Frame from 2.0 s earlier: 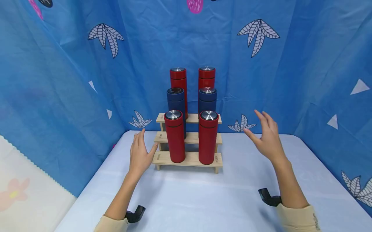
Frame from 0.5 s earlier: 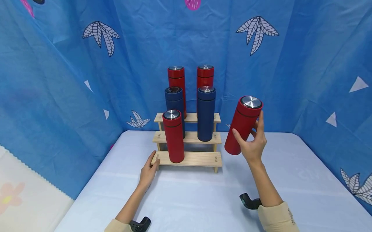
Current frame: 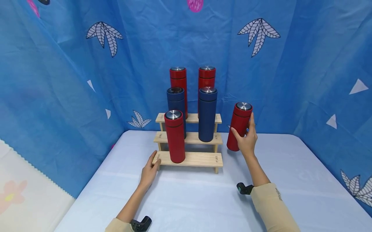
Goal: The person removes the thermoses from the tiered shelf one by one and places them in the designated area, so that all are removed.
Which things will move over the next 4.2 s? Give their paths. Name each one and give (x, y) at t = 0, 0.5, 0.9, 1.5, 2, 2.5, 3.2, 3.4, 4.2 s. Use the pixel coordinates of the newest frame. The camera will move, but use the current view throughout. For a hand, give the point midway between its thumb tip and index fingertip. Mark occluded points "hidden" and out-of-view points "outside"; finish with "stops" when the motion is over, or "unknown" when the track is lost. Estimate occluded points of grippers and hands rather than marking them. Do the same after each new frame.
red thermos with silver top: (176, 137) (176, 137) (176, 137) (176, 137) (175, 136) (178, 140) (244, 122) (264, 119) (261, 132)
right hand: (243, 122) (243, 128) (244, 130) (217, 130) (178, 138) (180, 142) (246, 125) (266, 122) (265, 132)

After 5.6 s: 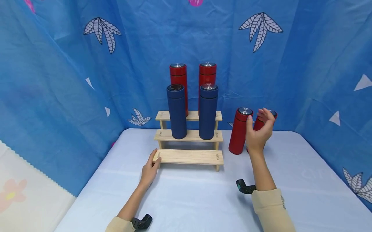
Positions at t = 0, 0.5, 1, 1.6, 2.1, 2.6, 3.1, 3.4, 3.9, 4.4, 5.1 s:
blue thermos with silver top: (208, 112) (208, 112) (212, 118) (272, 115) (293, 128) (281, 134) stops
right hand: (257, 113) (210, 111) (215, 118) (274, 119) (298, 128) (286, 133) (287, 134) (295, 131) (243, 119) (188, 116) (182, 114)

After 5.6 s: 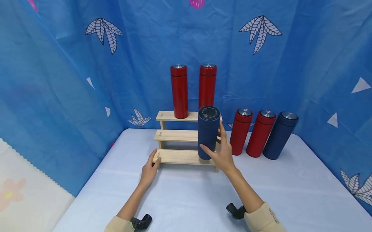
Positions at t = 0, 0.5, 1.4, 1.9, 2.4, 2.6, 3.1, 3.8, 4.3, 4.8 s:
blue thermos with black top: (208, 133) (275, 143) (295, 154) stops
glossy red thermos: (207, 88) (207, 88) (207, 88) (207, 88) (207, 88) (207, 88) (207, 91) (223, 105) (263, 133) (268, 147)
right hand: (211, 134) (278, 146) (301, 155) (314, 147) (248, 117) (228, 100) (209, 92) (226, 110) (265, 139) (272, 151)

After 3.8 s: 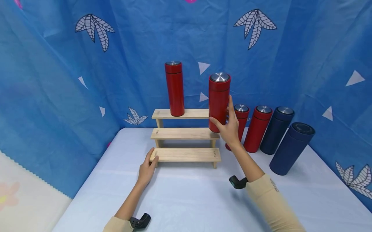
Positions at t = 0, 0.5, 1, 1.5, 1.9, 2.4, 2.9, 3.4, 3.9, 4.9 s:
glossy red thermos: (219, 102) (259, 129) (265, 143) stops
glossy red thermos: (176, 89) (176, 89) (176, 89) (176, 89) (176, 89) (176, 89) (176, 89) (176, 89) (175, 89) (183, 95)
right hand: (222, 107) (261, 135) (268, 146) (267, 150) (267, 150) (268, 146) (204, 138) (185, 101) (179, 87) (185, 96)

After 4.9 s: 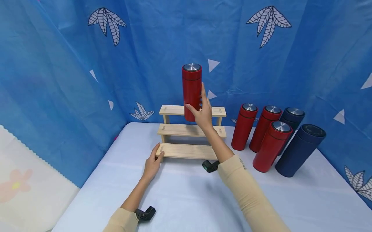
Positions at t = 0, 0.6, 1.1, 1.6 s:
glossy red thermos: (192, 92) (234, 113) (246, 137) (244, 143)
right hand: (194, 93) (239, 116) (251, 139) (249, 146)

